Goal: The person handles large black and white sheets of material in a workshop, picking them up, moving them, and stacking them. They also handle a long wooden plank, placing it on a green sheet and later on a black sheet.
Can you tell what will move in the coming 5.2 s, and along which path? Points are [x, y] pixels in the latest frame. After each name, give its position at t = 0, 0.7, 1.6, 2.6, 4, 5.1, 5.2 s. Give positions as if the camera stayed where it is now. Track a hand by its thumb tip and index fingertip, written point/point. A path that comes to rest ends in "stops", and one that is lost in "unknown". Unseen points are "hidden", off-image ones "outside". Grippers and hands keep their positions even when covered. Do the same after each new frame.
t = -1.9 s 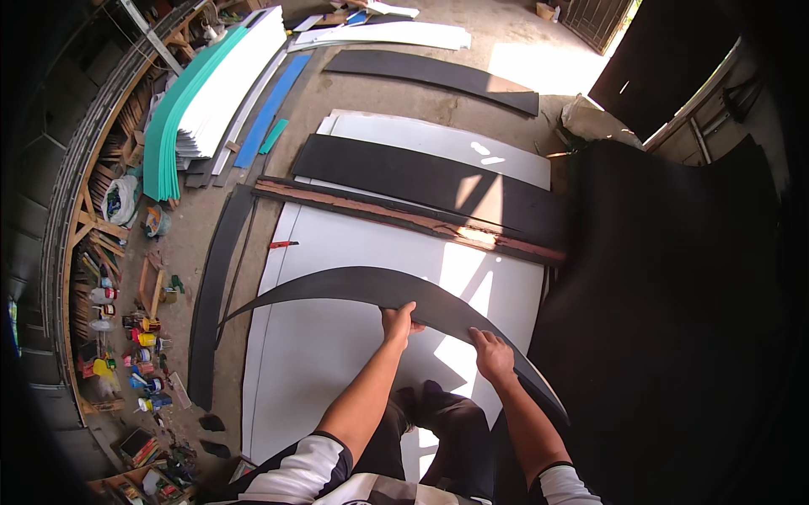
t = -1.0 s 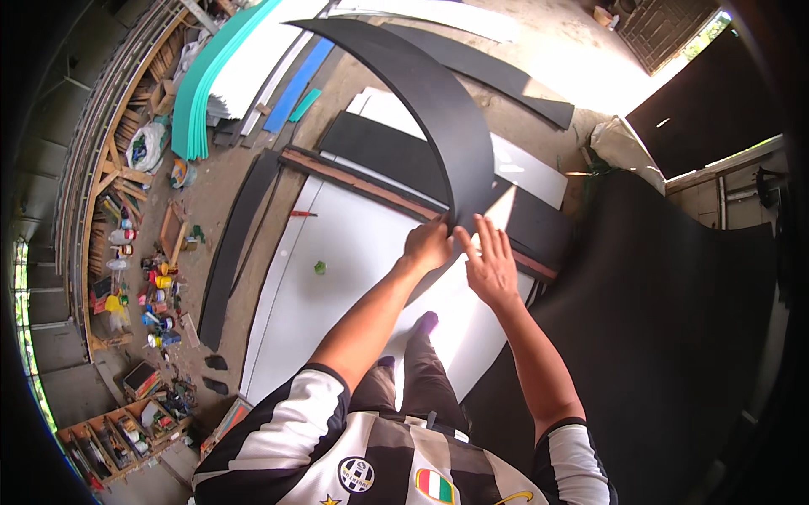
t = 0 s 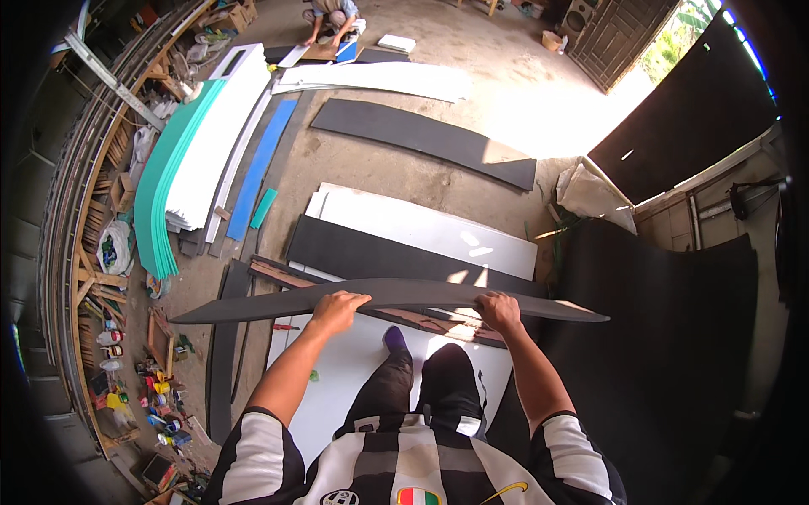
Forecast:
long black foam sheet: [411, 293] [439, 151] [440, 124] [407, 134] [404, 135] [425, 138] [425, 140]
left hand: [350, 306]/[367, 297] [377, 169]/[394, 161] [397, 136]/[411, 129] [407, 157]/[408, 163] [406, 155]/[413, 165] [402, 156]/[405, 166] [401, 156]/[404, 165]
right hand: [477, 307]/[478, 300] [489, 183]/[479, 172] [472, 153]/[465, 141] [443, 140]/[450, 126] [436, 136]/[442, 127] [446, 141]/[455, 129] [449, 139]/[459, 127]

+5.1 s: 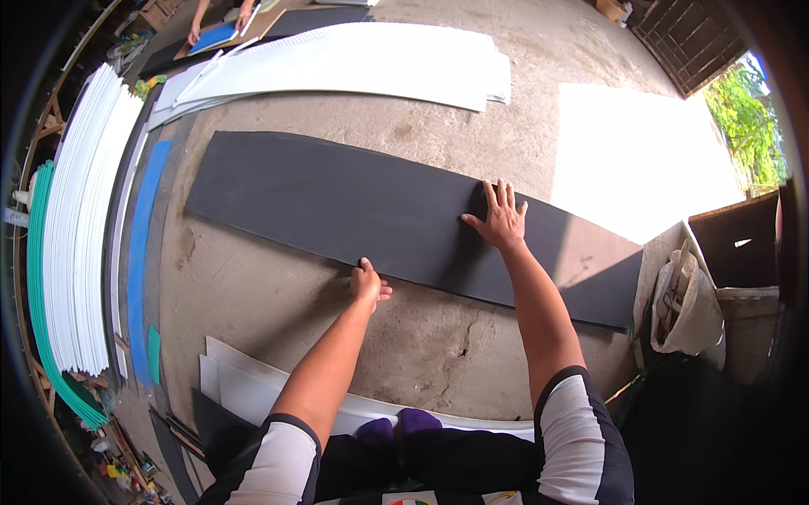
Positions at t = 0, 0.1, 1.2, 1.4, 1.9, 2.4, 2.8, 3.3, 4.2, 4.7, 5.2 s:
long black foam sheet: [411, 221] [412, 225] [453, 245] [441, 242] [430, 241] [390, 230] stops
long black foam sheet: [217, 423] [217, 423] [217, 423] [217, 423] [217, 423] [217, 423] [217, 423] [217, 423] [217, 423] outside outside
left hand: [361, 258]/[370, 272] [359, 258]/[370, 269] [355, 265]/[367, 280] [353, 262]/[370, 281] [356, 259]/[369, 280] [376, 297]/[380, 315] [369, 429]/[384, 441] [324, 503]/[337, 500] outside/[354, 504] [377, 503]/[366, 493] outside
right hand: [462, 223]/[482, 188] [470, 216]/[492, 181] [546, 292]/[538, 302] [543, 291]/[536, 303] [535, 292]/[563, 286] [490, 321]/[504, 288] [384, 458]/[392, 429] outside/[343, 489] [376, 497]/[390, 468] [401, 487]/[415, 472] outside

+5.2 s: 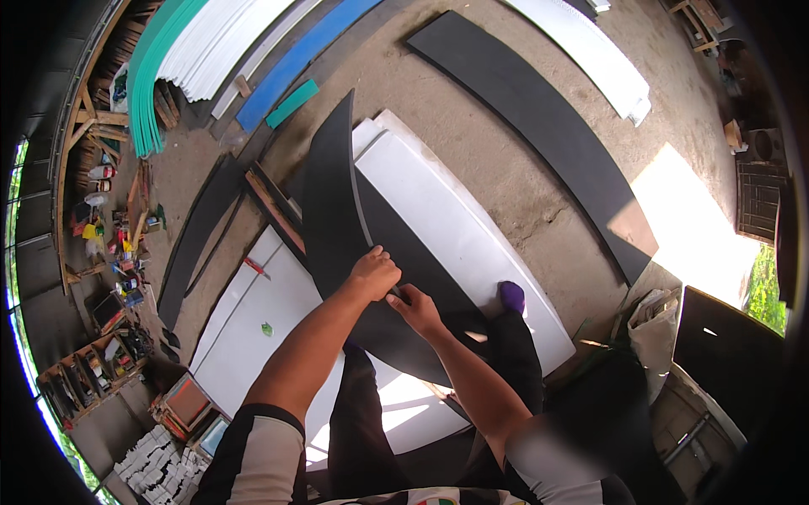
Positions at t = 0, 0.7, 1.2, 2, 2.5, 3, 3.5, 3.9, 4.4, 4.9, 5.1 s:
long black foam sheet: [367, 303] [380, 108] [628, 134] [630, 132] [575, 156] [592, 171] [586, 153] [589, 156] [598, 174] [593, 158] [521, 114]
left hand: [379, 289]/[384, 281] outside [484, 7]/[535, 5] [562, 94]/[581, 96] [517, 143]/[540, 141] [517, 140]/[539, 137] [523, 136]/[545, 136] [518, 130]/[542, 132] [511, 130]/[538, 130] [513, 133]/[541, 131] [510, 137]/[534, 128]
right hand: [390, 301]/[402, 297] [469, 244]/[475, 216] [654, 244]/[665, 222] [642, 224]/[646, 203] [589, 234]/[596, 218] [597, 225]/[603, 210] [594, 226]/[601, 208] [588, 223]/[599, 207] [587, 220]/[597, 206] [583, 219]/[596, 204] [575, 205]/[591, 194]

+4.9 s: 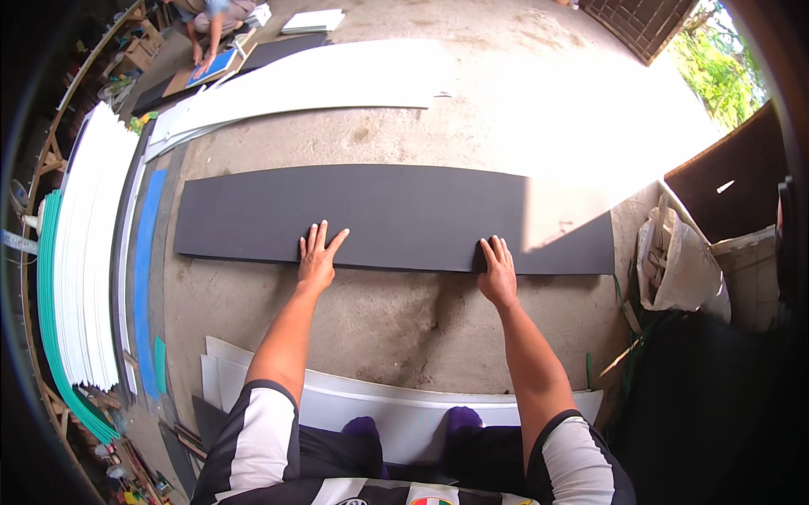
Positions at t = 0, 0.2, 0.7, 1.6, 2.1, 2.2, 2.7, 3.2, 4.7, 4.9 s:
long black foam sheet: [398, 217] [251, 278] [251, 278] [251, 278] [251, 278] [251, 278] [251, 278] [251, 278] [251, 278] hidden
long black foam sheet: [211, 423] [211, 423] [211, 423] [279, 498] [252, 504] outside [158, 486] [110, 347] [408, 204] [421, 223]
left hand: [321, 262]/[346, 229] [324, 267]/[339, 233] [333, 299]/[313, 280] [344, 448]/[340, 459] [314, 452]/[314, 463] [310, 451]/[309, 466] [339, 429]/[314, 461] [245, 398]/[203, 381] [295, 228]/[315, 204] [299, 258]/[316, 231]
right hand: [485, 270]/[484, 239] [456, 271]/[465, 238] [378, 298]/[378, 273] [352, 447]/[352, 431] [313, 439]/[314, 431] [297, 439]/[297, 433] [181, 384]/[184, 381] [181, 152]/[178, 155] [493, 226]/[503, 229] [486, 245]/[496, 247]

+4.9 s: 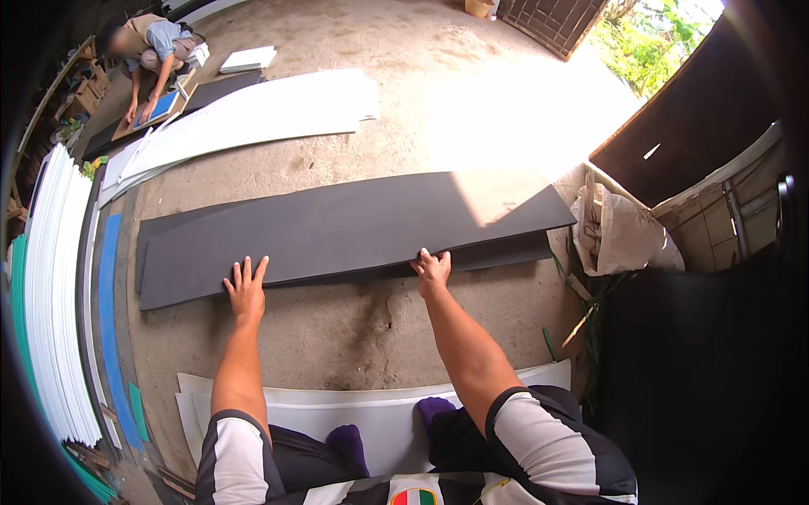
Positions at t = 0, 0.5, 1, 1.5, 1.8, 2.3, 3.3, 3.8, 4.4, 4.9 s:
long black foam sheet: [354, 230] [313, 241] [330, 239] [356, 243] [345, 239] [355, 236] [329, 236] [237, 240] stops
left hand: [252, 284]/[264, 256] [243, 289]/[248, 261] [237, 298]/[234, 270] [231, 302]/[233, 270] [243, 300]/[242, 271] [259, 297]/[264, 263] [276, 294]/[272, 259] [270, 315]/[255, 304] outside outside
right hand: [421, 247]/[431, 248] [411, 271]/[422, 269] [393, 271]/[400, 273] [393, 274]/[396, 283] [393, 275]/[402, 288] [412, 281]/[415, 247] [400, 281]/[394, 254] [290, 327]/[263, 302] [305, 490]/[279, 489] outside/[333, 500]

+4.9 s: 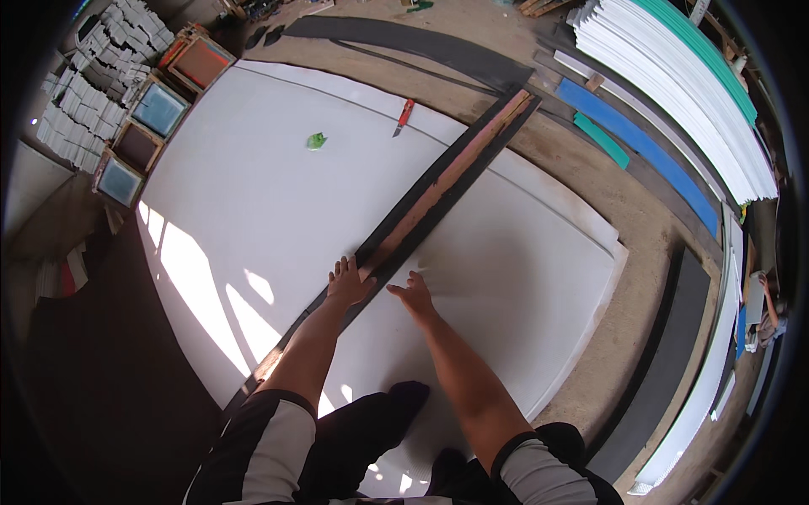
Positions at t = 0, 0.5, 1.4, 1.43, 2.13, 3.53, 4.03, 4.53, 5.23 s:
long wooden plank with black edges: [373, 263] [406, 254] outside hidden hidden hidden hidden hidden hidden
left hand: [373, 280]/[350, 256] [379, 270]/[365, 279] [329, 188]/[310, 217] [329, 171]/[309, 202] unknown
right hand: [388, 286]/[411, 273] [400, 279]/[410, 275] [466, 123]/[488, 144] [481, 96]/[498, 122] unknown

